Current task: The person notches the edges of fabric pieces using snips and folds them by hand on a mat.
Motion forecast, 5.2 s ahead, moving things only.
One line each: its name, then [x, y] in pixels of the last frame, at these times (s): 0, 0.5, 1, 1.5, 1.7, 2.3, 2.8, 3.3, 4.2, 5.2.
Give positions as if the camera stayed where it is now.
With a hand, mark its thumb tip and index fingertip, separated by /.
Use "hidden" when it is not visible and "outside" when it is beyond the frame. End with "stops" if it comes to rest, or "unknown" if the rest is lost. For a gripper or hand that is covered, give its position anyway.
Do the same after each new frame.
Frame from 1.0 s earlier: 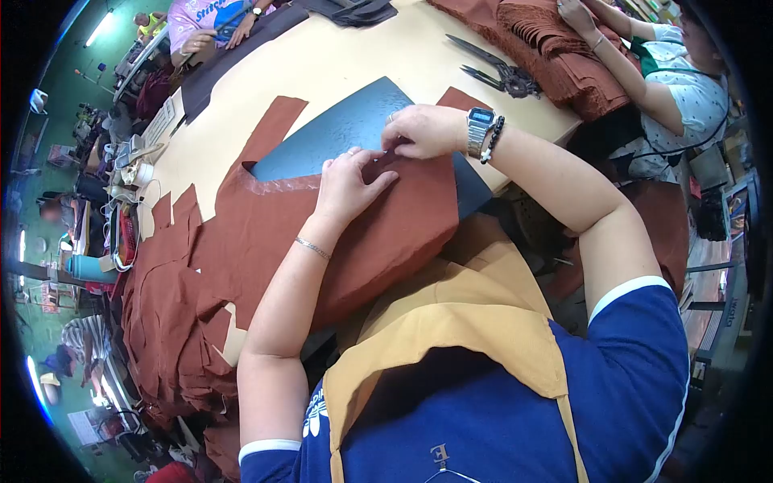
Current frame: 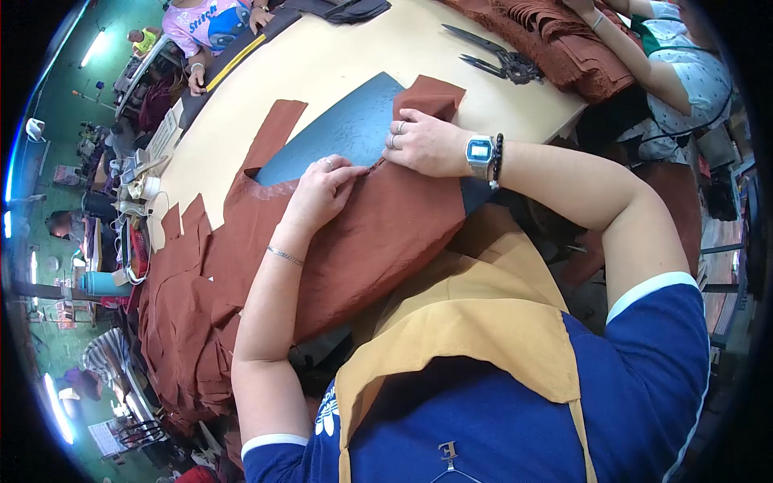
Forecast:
rust-brown cut fabric piece: [344, 235] [341, 235] [342, 245] [342, 245] [342, 245] [342, 245] [342, 241] [349, 229] [403, 201] [391, 213]
left hand: [352, 178]/[363, 173] [328, 185]/[338, 179] [181, 189]/[164, 161] [151, 350]/[101, 282] [123, 370]/[45, 270] unknown
right hand: [405, 158]/[383, 154] [391, 174]/[374, 164] [501, 29]/outside unknown

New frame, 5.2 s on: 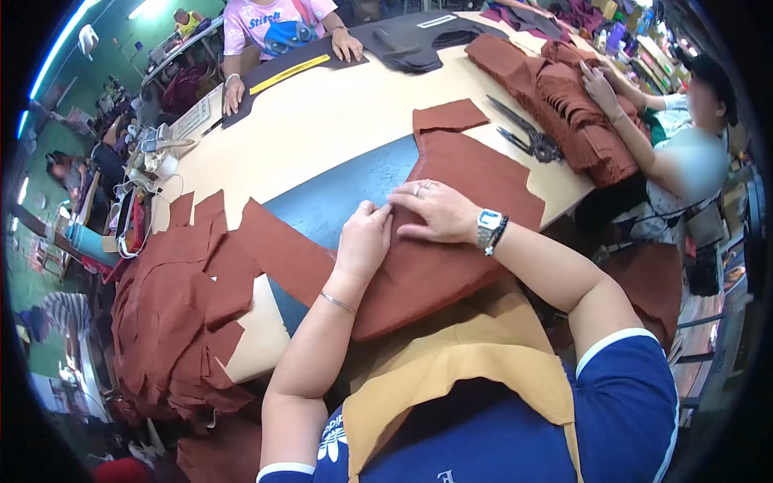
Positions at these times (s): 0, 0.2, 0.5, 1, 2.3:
rust-brown cut fabric piece: [423, 256] [415, 263] [408, 267] [408, 276] [396, 280]
left hand: [388, 217]/[388, 207] [375, 237]/[376, 227] [369, 244]/[371, 234] [355, 253]/[353, 242] [319, 263]/[322, 260]
right hand: [402, 232]/[392, 199] [403, 231]/[394, 201] [403, 242]/[390, 212] [389, 265]/[378, 229] [371, 290]/[348, 255]

